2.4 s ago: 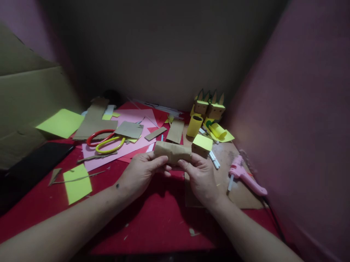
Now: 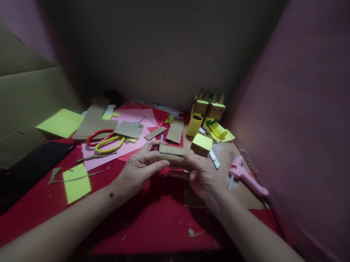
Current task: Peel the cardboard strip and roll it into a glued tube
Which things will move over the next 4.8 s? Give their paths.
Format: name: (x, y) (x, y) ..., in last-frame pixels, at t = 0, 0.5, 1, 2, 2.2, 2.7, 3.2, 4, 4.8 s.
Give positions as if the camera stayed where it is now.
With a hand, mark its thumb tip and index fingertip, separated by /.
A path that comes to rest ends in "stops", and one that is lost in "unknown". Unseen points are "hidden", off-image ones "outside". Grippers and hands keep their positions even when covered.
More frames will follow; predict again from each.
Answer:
brown cardboard tube: (174, 156) (174, 158) (172, 159) (170, 154) (166, 159) (167, 163) (171, 160) (170, 165) (169, 168)
left hand: (170, 161)/(176, 159) (173, 158)/(179, 156) (175, 165)/(182, 158) (165, 158)/(167, 159) (165, 163)/(157, 167) (171, 175)/(173, 154) (167, 171)/(164, 141) (170, 174)/(171, 170) (168, 181)/(171, 179)
right hand: (185, 154)/(176, 152) (176, 166)/(174, 157) (173, 166)/(169, 159) (184, 159)/(182, 153) (174, 176)/(186, 141) (165, 184)/(163, 166) (168, 176)/(167, 162) (161, 176)/(169, 170) (159, 186)/(167, 171)

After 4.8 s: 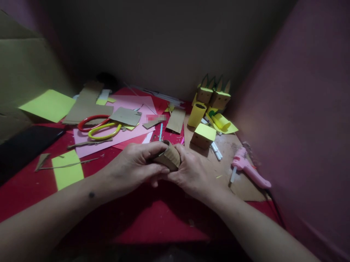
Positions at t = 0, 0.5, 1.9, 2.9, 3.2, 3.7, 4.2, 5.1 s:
left hand: (168, 170)/(172, 168) (168, 169)/(170, 162) (170, 171)/(171, 174) (164, 151)/(165, 142) (167, 153)/(168, 140) (170, 159)/(169, 158) (173, 164)/(174, 171) (173, 172)/(176, 176)
right hand: (158, 176)/(167, 160) (157, 179)/(164, 156) (155, 193)/(156, 153) (158, 180)/(157, 158) (157, 178)/(157, 156) (168, 176)/(164, 152) (167, 177)/(163, 153) (155, 183)/(161, 167)

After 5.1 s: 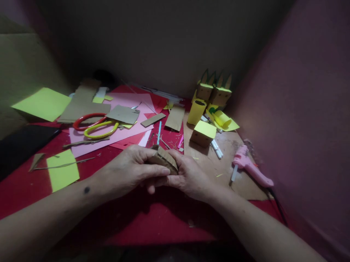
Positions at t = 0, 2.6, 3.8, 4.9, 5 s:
brown cardboard tube: (165, 161) (165, 152) hidden (148, 159) (148, 159)
yellow paper-covered tube: (196, 112) (196, 112) (195, 111) (171, 163) (171, 163)
left hand: (171, 171)/(174, 176) (173, 151)/(169, 141) unknown
right hand: (152, 183)/(159, 166) (153, 180)/(162, 161) (196, 107)/(207, 92) (160, 179)/(174, 125) (161, 181)/(177, 126)

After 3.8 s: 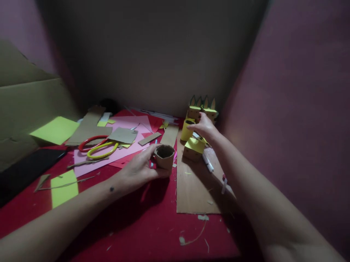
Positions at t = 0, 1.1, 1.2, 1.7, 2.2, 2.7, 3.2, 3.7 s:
yellow paper-covered tube: (188, 130) (163, 180) (163, 179) (164, 178) (163, 177) (162, 177) (162, 179) (167, 170)
right hand: (187, 127)/(196, 114) (152, 194)/(165, 145) (153, 195)/(168, 145) (157, 196)/(161, 160) (154, 197)/(156, 168) (156, 202)/(156, 163) (158, 203)/(154, 175) (164, 184)/(161, 167)

